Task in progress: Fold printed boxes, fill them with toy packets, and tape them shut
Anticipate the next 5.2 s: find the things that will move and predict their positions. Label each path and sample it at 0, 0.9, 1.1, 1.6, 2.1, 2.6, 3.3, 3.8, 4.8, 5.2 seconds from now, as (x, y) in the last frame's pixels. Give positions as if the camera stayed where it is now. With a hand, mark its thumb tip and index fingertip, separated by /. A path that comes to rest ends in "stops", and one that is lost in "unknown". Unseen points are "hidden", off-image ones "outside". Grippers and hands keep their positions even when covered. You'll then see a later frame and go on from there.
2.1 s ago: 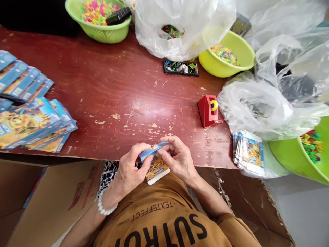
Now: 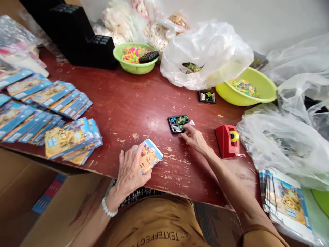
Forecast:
printed blue toy box: (149, 156) (140, 159) (141, 157) (146, 158) (146, 157) (148, 157) (136, 153) (143, 151) (148, 153) (149, 154)
black tray of toy packets: (179, 124) (175, 130) (177, 130) (177, 130) (177, 130) (176, 132) (165, 137) (162, 146) (165, 150) (166, 150)
small green toy packet: (182, 119) (177, 121) (173, 116) (172, 116) (178, 124) (178, 127) (169, 132) hidden hidden hidden
left hand: (145, 166)/(144, 144) (141, 171)/(135, 147) (140, 169)/(135, 145) (144, 169)/(140, 146) (145, 168)/(139, 145) (145, 172)/(140, 145) (142, 165)/(133, 142) (144, 163)/(138, 137) (146, 165)/(143, 140) (148, 165)/(144, 142)
right hand: (181, 134)/(180, 128) (171, 149)/(165, 130) (175, 144)/(169, 130) (170, 115)/(169, 114) (175, 122)/(174, 120) (179, 144)/(171, 121) (169, 151)/(162, 125) (167, 160)/(156, 135) (166, 149)/(168, 151) (168, 149)/(170, 153)

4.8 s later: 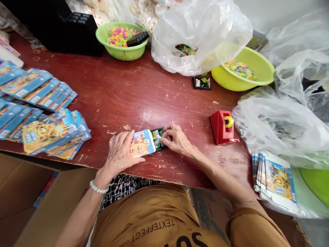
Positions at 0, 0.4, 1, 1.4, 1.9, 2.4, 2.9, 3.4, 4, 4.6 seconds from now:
printed blue toy box: (141, 143) (142, 144) (141, 144) (141, 144) (142, 144) (141, 144) (141, 145) (146, 149) stops
left hand: (140, 156)/(135, 131) (141, 155)/(136, 133) (142, 155)/(136, 133) (142, 155)/(135, 133) (142, 155)/(136, 132) (143, 155)/(136, 132) (143, 155)/(136, 132) (145, 159)/(140, 134) (148, 160)/(143, 135) (148, 161)/(142, 137)
right hand: (160, 138)/(161, 141) (162, 138)/(164, 142) (153, 143)/(155, 144) (164, 134)/(163, 134) (153, 145)/(152, 143) (167, 136)/(166, 133) (164, 141)/(169, 133) (158, 146)/(164, 141) (159, 144)/(161, 140) (156, 149)/(156, 146)

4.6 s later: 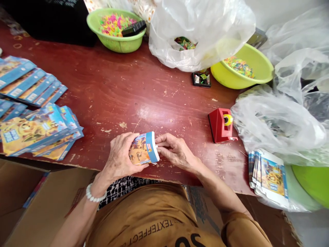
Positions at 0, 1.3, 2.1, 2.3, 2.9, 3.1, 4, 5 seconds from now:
printed blue toy box: (143, 149) (138, 183) (139, 191) (139, 192) (138, 192) (138, 193) (138, 196) (140, 199)
left hand: (145, 160)/(139, 135) (136, 178)/(132, 163) (131, 190)/(123, 179) (132, 190)/(128, 176) (125, 182)/(133, 178) (126, 181)/(129, 181) (131, 178)/(134, 179) (137, 185)/(140, 185)
right hand: (154, 149)/(154, 145) (153, 181)/(152, 163) (150, 186)/(149, 168) (149, 183)/(147, 170) (151, 183)/(151, 169) (149, 181)/(150, 176) (147, 176)/(150, 178) (150, 181)/(152, 184)

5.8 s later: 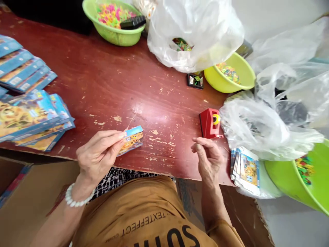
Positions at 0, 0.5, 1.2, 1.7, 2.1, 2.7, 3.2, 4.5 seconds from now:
left hand: (122, 140)/(128, 137) (122, 144)/(130, 135) (121, 143)/(129, 134) (124, 144)/(133, 139) (126, 148)/(123, 133) (125, 150)/(136, 145) (126, 148)/(133, 142) (125, 149)/(131, 145)
right hand: (197, 145)/(196, 142) (221, 130)/(217, 135) (214, 139)/(214, 145) (154, 149)/(148, 148) (131, 145)/(127, 136) (133, 147)/(130, 134) (132, 147)/(131, 133) (137, 142)/(140, 132)

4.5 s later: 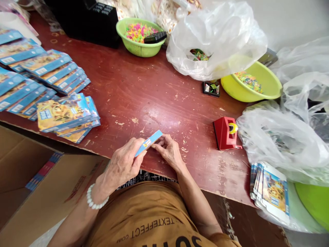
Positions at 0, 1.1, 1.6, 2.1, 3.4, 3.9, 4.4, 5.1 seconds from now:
printed blue toy box: (148, 143) (86, 122) (59, 114) (65, 117) (90, 134) (92, 130) (106, 88) (74, 42)
stack of printed blue boxes: (68, 117) (68, 117) (68, 117) (68, 117) (91, 121) (93, 117) (110, 89) (79, 51)
left hand: (143, 148)/(148, 145) (72, 129)/(48, 105) (46, 116)/(31, 105) (57, 117)/(61, 112) (101, 144)/(91, 108) unknown
right hand: (151, 144)/(155, 134) (111, 128)/(118, 113) (80, 109)/(86, 103) (84, 119)/(90, 125) (84, 143)/(110, 92) (94, 140)/(103, 102) (105, 88)/(112, 85) (76, 43)/(80, 51)

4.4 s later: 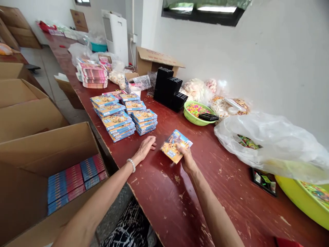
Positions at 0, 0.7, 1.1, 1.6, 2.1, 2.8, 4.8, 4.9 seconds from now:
printed blue toy box: (176, 146) (161, 106) (157, 103) (151, 99) hidden hidden hidden hidden
black tray of toy packets: (264, 182) (264, 182) (264, 182) (264, 182) (264, 182) (260, 177) (259, 246) (259, 246)
stack of printed blue boxes: (176, 146) (160, 109) (156, 106) (151, 103) hidden hidden hidden hidden
left hand: (156, 139)/(158, 138) (168, 138)/(169, 138) (167, 139)/(169, 138) (167, 136)/(167, 138) (170, 134)/(168, 136) (170, 134)/(169, 136) outside outside
right hand: (175, 145)/(176, 141) (161, 106)/(160, 109) unknown

